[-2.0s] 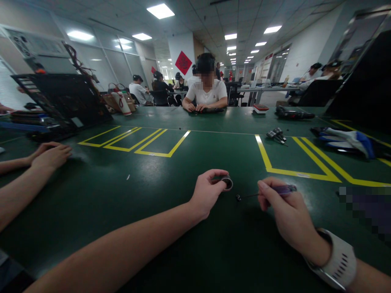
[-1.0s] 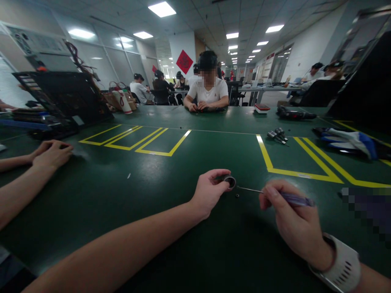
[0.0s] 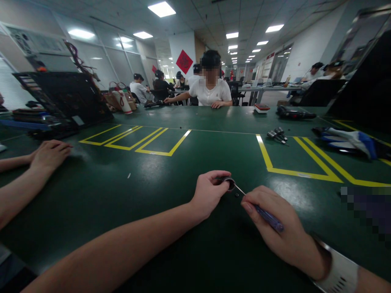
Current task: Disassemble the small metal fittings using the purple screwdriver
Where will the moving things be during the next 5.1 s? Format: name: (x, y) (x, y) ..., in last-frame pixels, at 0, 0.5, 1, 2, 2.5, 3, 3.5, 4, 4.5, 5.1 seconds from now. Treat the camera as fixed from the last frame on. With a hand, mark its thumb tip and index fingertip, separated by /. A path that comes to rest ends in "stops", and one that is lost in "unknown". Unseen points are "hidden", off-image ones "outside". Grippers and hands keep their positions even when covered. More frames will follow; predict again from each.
purple screwdriver: (259, 210) (257, 214) (273, 190) (274, 200) (263, 201) (263, 208) (266, 212) (247, 196) (271, 166) (291, 156)
cylindrical metal fitting: (229, 183) (229, 183) (227, 181) (227, 180) (230, 183) (229, 184) (229, 184) (232, 188) (262, 163) (278, 155)
left hand: (231, 183)/(232, 174) (232, 184)/(233, 174) (230, 186)/(229, 171) (230, 183)/(229, 172) (231, 183)/(233, 173) (231, 182)/(236, 175) (231, 183)/(235, 175) (244, 204)/(243, 174) (242, 197)/(243, 177) (240, 196)/(243, 180)
right hand: (247, 206)/(242, 213) (244, 208)/(239, 213) (262, 181)/(261, 197) (262, 194)/(255, 202) (250, 198)/(245, 203) (249, 204)/(243, 207) (252, 208)/(240, 203) (246, 204)/(233, 194) (263, 164)/(267, 161) (287, 154)/(286, 150)

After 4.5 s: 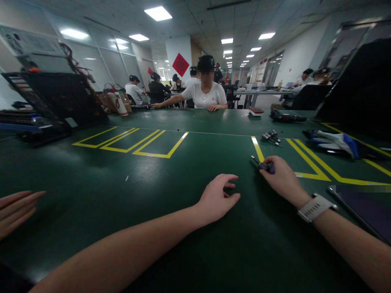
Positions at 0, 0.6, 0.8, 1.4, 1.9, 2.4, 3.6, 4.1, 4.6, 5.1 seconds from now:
purple screwdriver: (266, 166) (284, 157) (284, 156) (246, 166) (232, 175) (265, 142) hidden (227, 141) (217, 146) (204, 152)
cylindrical metal fitting: (258, 164) (272, 156) (271, 156) (233, 166) (209, 165) (183, 156) hidden hidden hidden hidden
cylindrical metal fitting: (269, 138) (269, 138) (269, 138) (269, 138) (269, 138) hidden hidden hidden (183, 162) (190, 165)
cylindrical metal fitting: (274, 136) (274, 136) (274, 136) (274, 136) (274, 136) hidden hidden hidden (189, 162) (198, 165)
left hand: (239, 197)/(240, 177) (237, 196)/(240, 180) (238, 195)/(240, 180) (226, 187)/(230, 167) (208, 174)/(214, 165) (186, 159)/(187, 155) (187, 160)/(189, 159) (183, 155)/(187, 152) (180, 154)/(183, 149) (192, 157)/(194, 160)
right hand: (259, 165)/(262, 161) (280, 155)/(280, 151) (278, 155)/(278, 152) (236, 167)/(237, 163) (222, 179)/(222, 177) (255, 141)/(258, 137) (259, 132)/(262, 130) (224, 151)/(224, 146) (185, 166)/(181, 159) (199, 169)/(199, 164)

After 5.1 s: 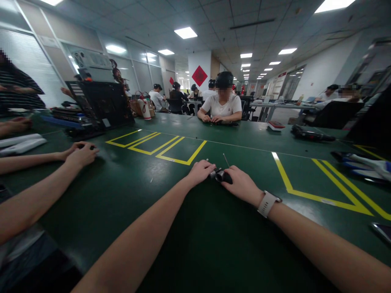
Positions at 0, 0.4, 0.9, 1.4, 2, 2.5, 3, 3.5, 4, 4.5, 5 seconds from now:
purple screwdriver: (227, 163) (218, 161) (224, 161) (280, 227) (295, 251) (342, 248) (353, 287) (335, 288) (338, 273) (320, 257) (317, 257)
cylindrical metal fitting: (222, 176) (218, 174) (222, 174) (271, 230) (295, 247) (285, 230) (276, 234) stops
left hand: (215, 166)/(215, 170) (207, 183)/(212, 170) (210, 170)/(208, 168) (255, 200)/(254, 184) (286, 257)/(295, 233) (292, 252)/(285, 212) (279, 242)/(267, 235) (267, 239)/(269, 241) stops
right hand: (221, 179)/(221, 174) (213, 177)/(212, 170) (217, 174)/(217, 168) (265, 227)/(256, 214) (316, 283)/(283, 231) (322, 241)/(311, 241) (326, 267)/(309, 265) (307, 273)/(306, 284) (314, 256)/(311, 269) (314, 246)/(316, 262) (313, 246)/(313, 259)

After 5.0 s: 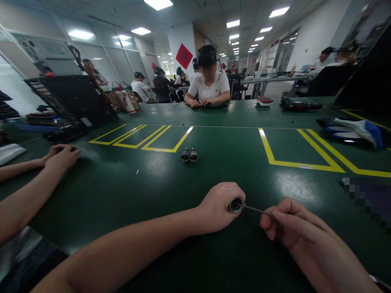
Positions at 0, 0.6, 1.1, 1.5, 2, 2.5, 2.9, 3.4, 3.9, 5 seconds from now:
purple screwdriver: (276, 217) (268, 218) (268, 217) (278, 222) (292, 226) (279, 241) (275, 236) (271, 223) (261, 198) (256, 187)
cylindrical metal fitting: (235, 205) (236, 210) (231, 207) (227, 200) (225, 197) (229, 206) (230, 214) (226, 198) (231, 188) (228, 182)
left hand: (242, 207)/(241, 208) (237, 211)/(241, 213) (232, 208)/(235, 211) (227, 202)/(230, 203) (231, 207)/(231, 198) (231, 212)/(233, 209) (231, 216)/(234, 216) (231, 200)/(232, 202) (236, 189)/(237, 191) (235, 183)/(233, 185)
right hand: (273, 209)/(273, 219) (268, 211)/(270, 222) (270, 211)/(272, 221) (271, 216)/(273, 227) (279, 222)/(281, 227) (266, 245)/(259, 229) (269, 241)/(258, 231) (267, 223)/(255, 220) (263, 197)/(257, 201) (259, 182)/(255, 185)

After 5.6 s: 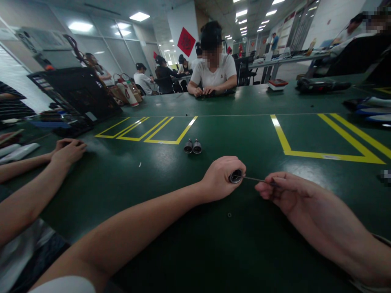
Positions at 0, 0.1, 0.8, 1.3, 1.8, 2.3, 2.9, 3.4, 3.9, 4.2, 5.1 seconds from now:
purple screwdriver: (272, 183) (272, 182) (275, 185) (275, 185) (280, 192) (290, 190) (272, 200) (263, 184) stops
left hand: (242, 176)/(241, 178) (242, 175)/(241, 178) (242, 177)/(242, 179) (242, 178)/(242, 180) (243, 193)/(239, 185) (233, 192)/(240, 187) (233, 182)/(238, 183) (233, 178)/(237, 178) (233, 175)/(237, 176) (234, 176)/(237, 177) (233, 178)/(238, 180)
right hand: (275, 176)/(270, 179) (275, 175)/(271, 179) (276, 176)/(272, 180) (277, 176)/(273, 180) (274, 184)/(272, 190) (287, 181)/(285, 188) (260, 200)/(248, 196) (265, 181)/(258, 184) (265, 183)/(258, 183) (268, 178)/(261, 180) (269, 178)/(264, 179)

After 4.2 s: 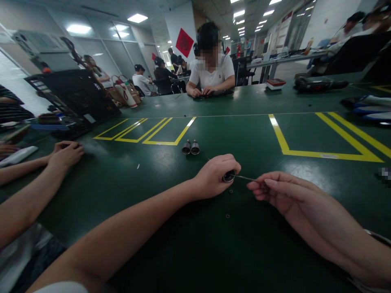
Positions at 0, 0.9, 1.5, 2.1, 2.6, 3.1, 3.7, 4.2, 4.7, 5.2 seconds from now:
purple screwdriver: (261, 181) (262, 184) (266, 185) (266, 193) (268, 191) (277, 209) (275, 199) (281, 201) (277, 199) (276, 201)
cylindrical metal fitting: (229, 175) (230, 178) (229, 176) (227, 173) (229, 187) (225, 179) (221, 180) (223, 181) stops
left hand: (232, 177)/(235, 178) (231, 178)/(236, 181) (228, 178)/(234, 179) (228, 178)/(233, 178) (233, 196)/(240, 195) (230, 192)/(236, 191) (229, 201)/(229, 188) (228, 198)/(231, 190) (229, 197)/(233, 191) (230, 199)/(232, 193)
right hand: (265, 178)/(259, 180) (266, 179)/(262, 180) (268, 179)/(265, 182) (264, 187)/(262, 194) (265, 186)/(262, 191) (269, 203)/(269, 214) (258, 194)/(255, 205) (267, 195)/(266, 206) (261, 193)/(260, 205) (259, 194)/(258, 207)

